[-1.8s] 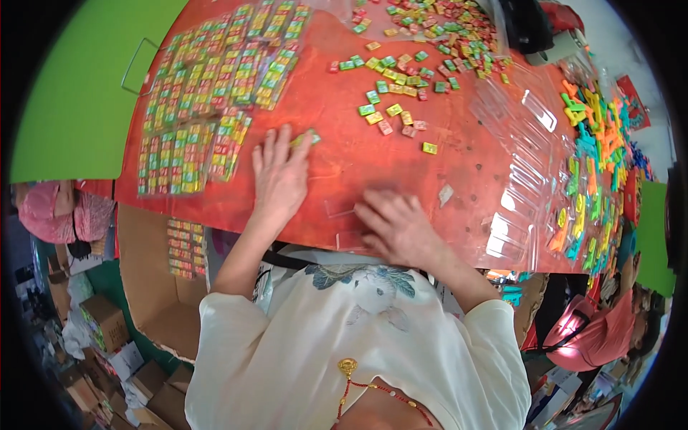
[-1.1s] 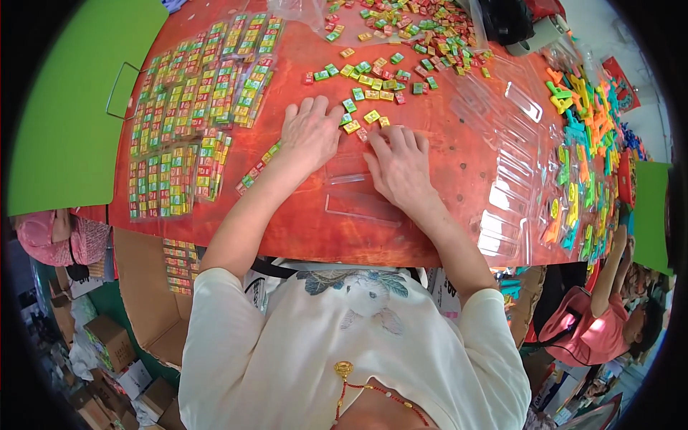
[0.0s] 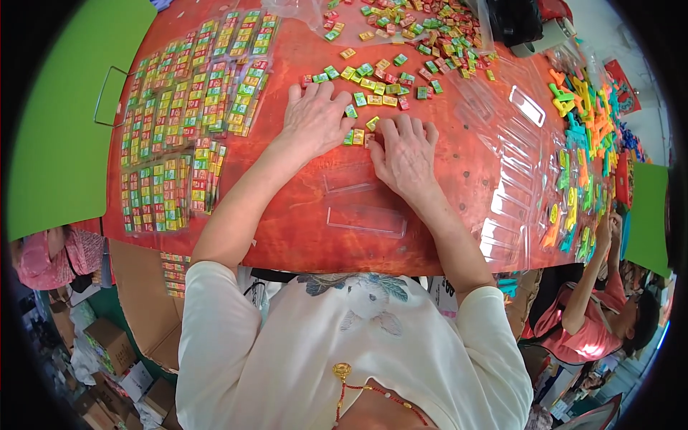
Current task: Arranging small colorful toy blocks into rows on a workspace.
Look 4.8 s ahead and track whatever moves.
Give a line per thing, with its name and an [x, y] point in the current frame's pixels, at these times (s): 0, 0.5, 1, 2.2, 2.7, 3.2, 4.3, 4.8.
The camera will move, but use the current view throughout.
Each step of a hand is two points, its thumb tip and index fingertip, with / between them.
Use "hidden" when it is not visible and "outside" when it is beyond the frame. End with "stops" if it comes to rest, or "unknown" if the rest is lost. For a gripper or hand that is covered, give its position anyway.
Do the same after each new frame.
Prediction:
row of small colorful blocks: [358, 137] [356, 137] [340, 138] [376, 137] [354, 137] [350, 137] [358, 137] [357, 137]
left hand: [344, 118]/[344, 103] [325, 122]/[325, 106] [311, 141]/[315, 122] [362, 150]/[367, 128] [329, 150]/[334, 114] [318, 151]/[321, 111] [332, 150]/[335, 122] [340, 146]/[344, 128]
right hand: [377, 140]/[382, 131] [365, 111]/[370, 107] [362, 127]/[356, 117] [389, 147]/[388, 129] [384, 150]/[383, 128] [402, 151]/[404, 138] [390, 153]/[402, 141] [373, 145]/[371, 128]

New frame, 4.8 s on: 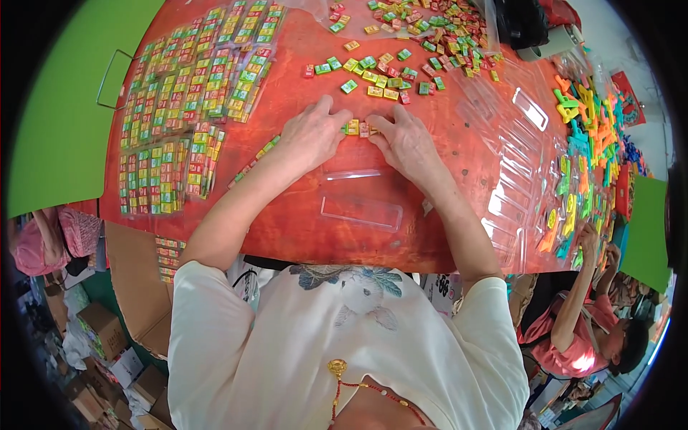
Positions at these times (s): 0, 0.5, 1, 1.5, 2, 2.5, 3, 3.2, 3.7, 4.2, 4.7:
row of small colorful blocks: [356, 128] [365, 161] [364, 159] [363, 158] [364, 158] [365, 158] [364, 158] [362, 158] [365, 157] [362, 159] [358, 158]
left hand: [338, 137]/[344, 119] [348, 173]/[358, 142] unknown
right hand: [372, 137]/[371, 120] [389, 168]/[387, 144] [403, 160]/[403, 151] [390, 158]/[388, 146] [397, 158]/[396, 148] [397, 157]/[398, 151] [396, 158]/[399, 152] [393, 157]/[395, 150] [399, 153]/[398, 146] [397, 152]/[399, 143] [406, 145]/[409, 141]

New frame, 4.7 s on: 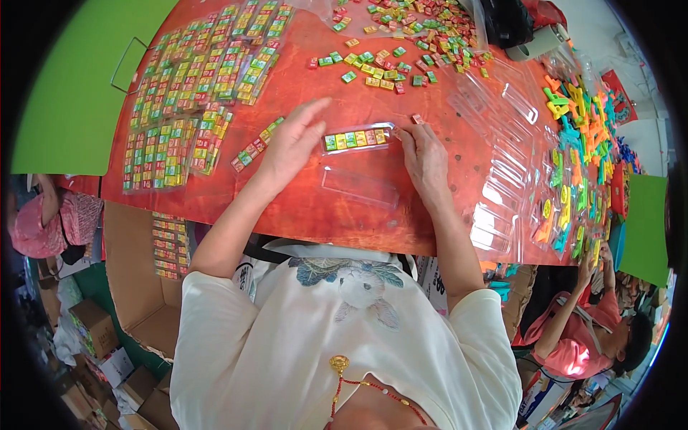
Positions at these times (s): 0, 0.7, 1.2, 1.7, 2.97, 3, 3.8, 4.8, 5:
clear plastic tray: [358, 139] [369, 140] [348, 126] [264, 129] stops
row of small colorful blocks: [356, 139] [369, 140] [351, 126] [267, 126] stops
row of small colorful blocks: hidden hidden hidden hidden [363, 95] [363, 95] [351, 104] [357, 110] [358, 110]
left hand: [325, 125]/[328, 98] [364, 156]/[369, 121] [360, 139]/[365, 118] [274, 146]/[276, 113] [341, 108]/[342, 88] [340, 109]/[340, 90] [344, 120]/[336, 105] [350, 121]/[349, 105] [353, 121]/[350, 104]
right hand: [402, 132]/[404, 129] [382, 137]/[390, 137] [395, 140]/[393, 129] [403, 147]/[401, 136] [380, 105]/[384, 96] [377, 104]/[382, 96] [359, 116]/[364, 106] [370, 106]/[376, 108] [390, 112]/[395, 112]

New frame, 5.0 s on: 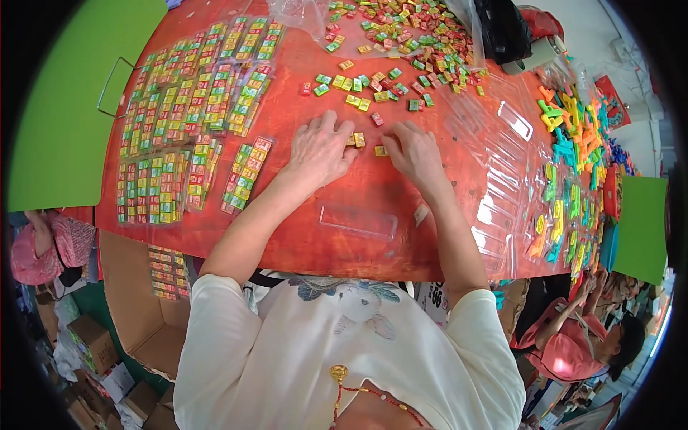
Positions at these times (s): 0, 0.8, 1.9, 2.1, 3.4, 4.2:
row of small colorful blocks: [356, 140] [360, 137] [360, 137] [360, 137] [359, 221] [354, 219]
left hand: [349, 147]/[347, 130] [354, 120]/[353, 103] [315, 156]/[316, 132] [318, 152]/[314, 141] [338, 226]/[349, 207] [342, 239]/[349, 198]
right hand: [387, 138]/[392, 137] [388, 129]/[388, 119] [412, 158]/[413, 138] [400, 157]/[402, 142] [376, 231]/[375, 211] [376, 233]/[376, 203]

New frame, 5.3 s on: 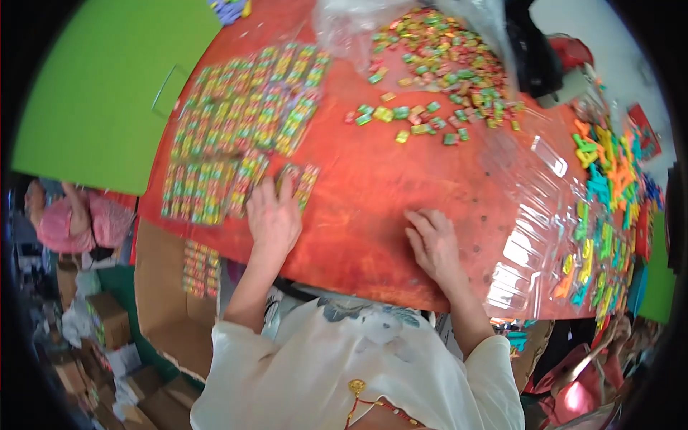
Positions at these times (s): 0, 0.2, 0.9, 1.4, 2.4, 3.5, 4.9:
left hand: [293, 200]/[285, 174] [332, 190]/[330, 158] [372, 157]/[379, 131] [382, 166]/[383, 153] [394, 122]/[394, 113] [365, 160]/[363, 150] [373, 181]/[378, 154]
right hand: [411, 231]/[409, 213] [430, 181]/[434, 160] [423, 164]/[422, 146] [402, 173]/[407, 163] [408, 144]/[411, 136] [418, 185]/[417, 167] [428, 180]/[432, 164]

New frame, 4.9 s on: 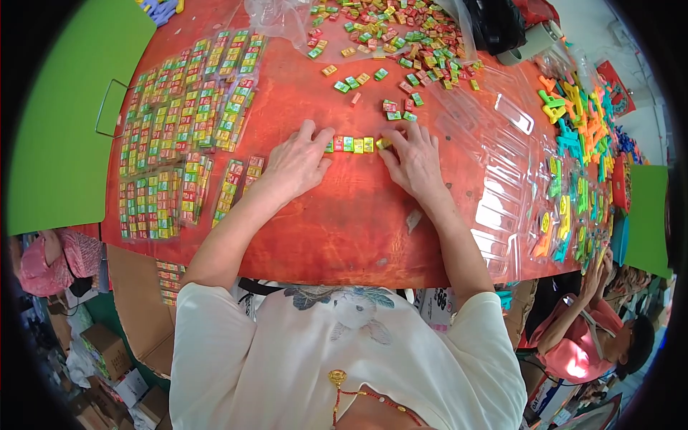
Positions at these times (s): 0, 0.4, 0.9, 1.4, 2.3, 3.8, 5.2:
clear plastic tray: hidden hidden hidden [435, 143] [353, 204] [359, 200] [368, 193]
clear plastic tray: hidden hidden hidden [436, 143] [369, 245] stops
row of small colorful blocks: [349, 144] [350, 144] [350, 145] [350, 145] [350, 145] [359, 201] [371, 194]
right hand: [384, 152]/[386, 135] [394, 159]/[397, 140] [393, 150]/[398, 130] [422, 150]/[427, 131] [361, 209]/[355, 186] [383, 222]/[389, 199] [405, 216]/[410, 189]

